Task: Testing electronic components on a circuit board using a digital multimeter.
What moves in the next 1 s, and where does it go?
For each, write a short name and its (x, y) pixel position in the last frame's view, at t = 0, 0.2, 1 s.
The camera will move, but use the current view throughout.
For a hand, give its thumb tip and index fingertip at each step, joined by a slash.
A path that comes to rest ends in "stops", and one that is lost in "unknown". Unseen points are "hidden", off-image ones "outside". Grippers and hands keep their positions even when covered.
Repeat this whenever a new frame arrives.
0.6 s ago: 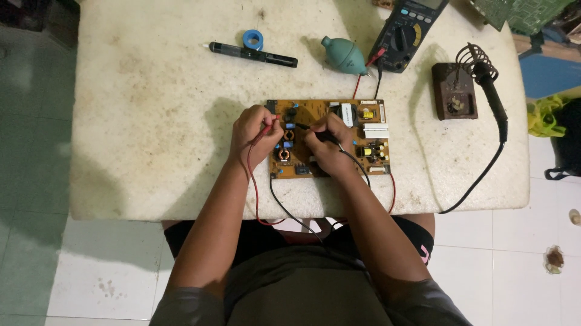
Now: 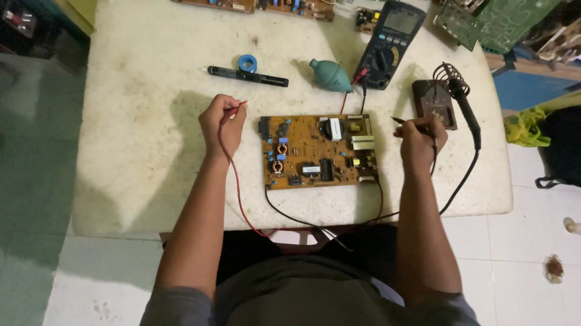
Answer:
left hand: (241, 106)/(235, 107) (248, 111)/(243, 112) (205, 255)/(207, 262)
right hand: (406, 127)/(408, 125) (397, 127)/(401, 125) (389, 143)/(399, 138)

